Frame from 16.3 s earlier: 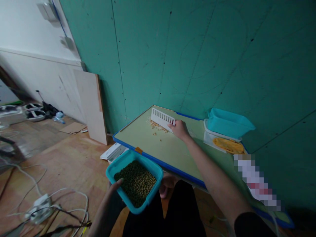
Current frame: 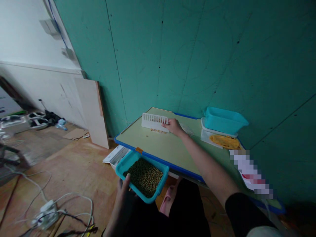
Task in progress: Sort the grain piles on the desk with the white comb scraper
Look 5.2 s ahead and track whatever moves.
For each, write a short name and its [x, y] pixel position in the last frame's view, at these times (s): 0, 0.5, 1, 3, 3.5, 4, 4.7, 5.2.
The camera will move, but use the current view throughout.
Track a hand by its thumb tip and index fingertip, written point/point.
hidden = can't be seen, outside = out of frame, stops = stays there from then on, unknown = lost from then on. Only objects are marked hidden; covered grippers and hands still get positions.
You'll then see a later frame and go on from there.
white comb scraper: [155, 122] [151, 124] [152, 125] [151, 126] [151, 132] [164, 133] [183, 135] [180, 151]
right hand: [161, 126]/[161, 125] [157, 128]/[157, 126] [158, 129]/[159, 129] [158, 131]/[159, 132] [158, 137]/[161, 140] unknown

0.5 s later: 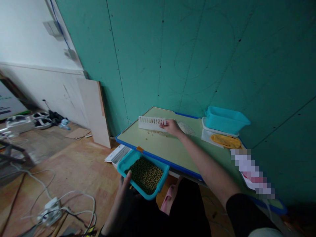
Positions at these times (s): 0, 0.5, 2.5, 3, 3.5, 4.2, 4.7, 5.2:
white comb scraper: [152, 123] [153, 125] [152, 126] [152, 132] [165, 133] [184, 134] [180, 151] [164, 151]
right hand: [158, 128]/[158, 126] [159, 128]/[160, 128] [158, 131]/[159, 131] [158, 136]/[161, 140] unknown

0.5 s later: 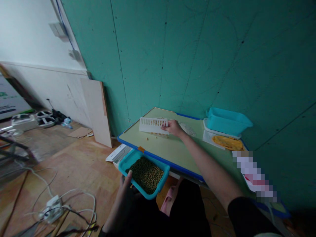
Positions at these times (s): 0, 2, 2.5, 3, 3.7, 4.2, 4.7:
white comb scraper: [154, 125] [154, 126] [153, 132] [166, 133] [185, 135] [181, 151] [165, 151]
right hand: [160, 129]/[161, 128] [160, 131]/[161, 132] [159, 136]/[163, 140] unknown

